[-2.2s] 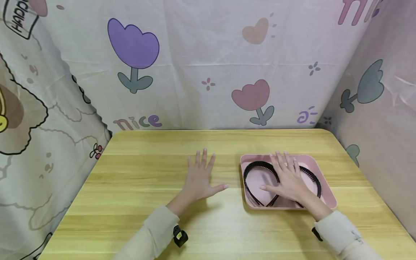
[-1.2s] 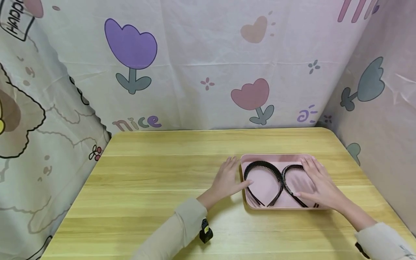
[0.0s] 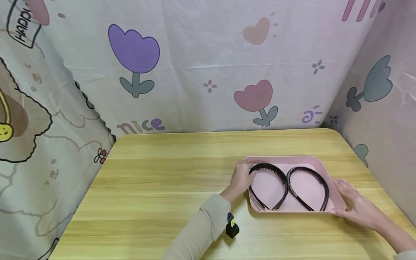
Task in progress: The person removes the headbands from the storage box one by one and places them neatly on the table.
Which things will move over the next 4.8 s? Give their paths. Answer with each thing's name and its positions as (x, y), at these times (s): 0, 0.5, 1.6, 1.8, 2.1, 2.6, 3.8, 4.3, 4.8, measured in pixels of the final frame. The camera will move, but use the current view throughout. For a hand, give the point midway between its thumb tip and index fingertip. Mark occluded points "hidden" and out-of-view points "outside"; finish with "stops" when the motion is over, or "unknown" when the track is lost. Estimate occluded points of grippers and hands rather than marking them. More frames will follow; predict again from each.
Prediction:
black toothed headband: (266, 165) (266, 166) (264, 162) (259, 160) (252, 157) (241, 155) (223, 150) stops
left hand: (252, 170) (251, 172) (252, 166) (246, 164) (236, 162) (224, 160) (207, 155) stops

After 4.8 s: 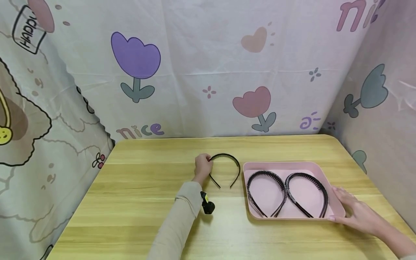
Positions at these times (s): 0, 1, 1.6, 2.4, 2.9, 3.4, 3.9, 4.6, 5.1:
black toothed headband: (265, 173) (265, 173) (265, 173) (265, 173) (265, 172) (265, 170) (263, 165) (257, 163) (244, 161)
left hand: (208, 159) (235, 161) (251, 172) (250, 179) (248, 180) (252, 175) (248, 169) (241, 168) (230, 164)

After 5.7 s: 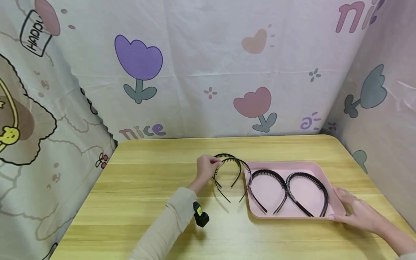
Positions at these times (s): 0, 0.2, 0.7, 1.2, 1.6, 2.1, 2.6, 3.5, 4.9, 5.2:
black toothed headband: (232, 160) (227, 159) (216, 158) (203, 158) (199, 157) (192, 157) stops
left hand: (218, 163) (213, 162) (200, 162) (188, 162) (183, 161) (176, 162) (175, 162) (174, 158) (195, 158) (209, 162)

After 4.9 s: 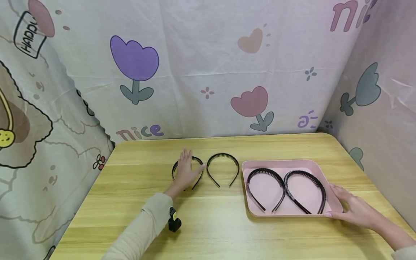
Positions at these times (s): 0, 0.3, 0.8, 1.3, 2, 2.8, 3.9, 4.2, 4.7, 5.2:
black toothed headband: (264, 170) (264, 170) (264, 170) (264, 170) (264, 170) (264, 171) (263, 169) (263, 168) (259, 162) (251, 162)
left hand: (193, 158) (207, 161) (227, 163) (243, 168) (255, 172) (249, 177) (245, 175) (249, 171) (242, 166) (236, 165)

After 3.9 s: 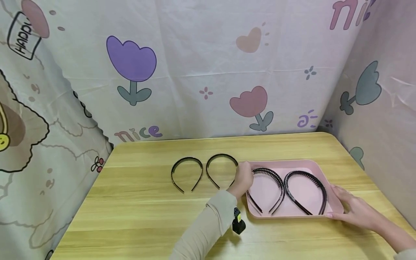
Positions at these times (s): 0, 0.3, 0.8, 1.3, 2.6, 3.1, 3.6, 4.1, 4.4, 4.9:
black toothed headband: (263, 170) (263, 169) (259, 162) (251, 162) (218, 164) (202, 164) (185, 164) (171, 164) (164, 162) (156, 162)
left hand: (245, 176) (249, 172) (241, 167) (235, 166) (204, 168) (188, 167) (169, 168) (155, 168) (147, 167) (139, 166)

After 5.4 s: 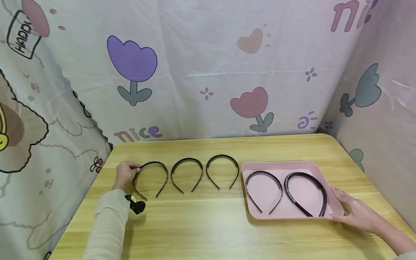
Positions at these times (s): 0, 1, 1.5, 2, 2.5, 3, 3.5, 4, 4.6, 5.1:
left hand: (133, 169) (134, 166) (136, 159) (155, 161) (170, 165) (193, 164) (215, 165) (236, 162) (250, 166) (254, 171)

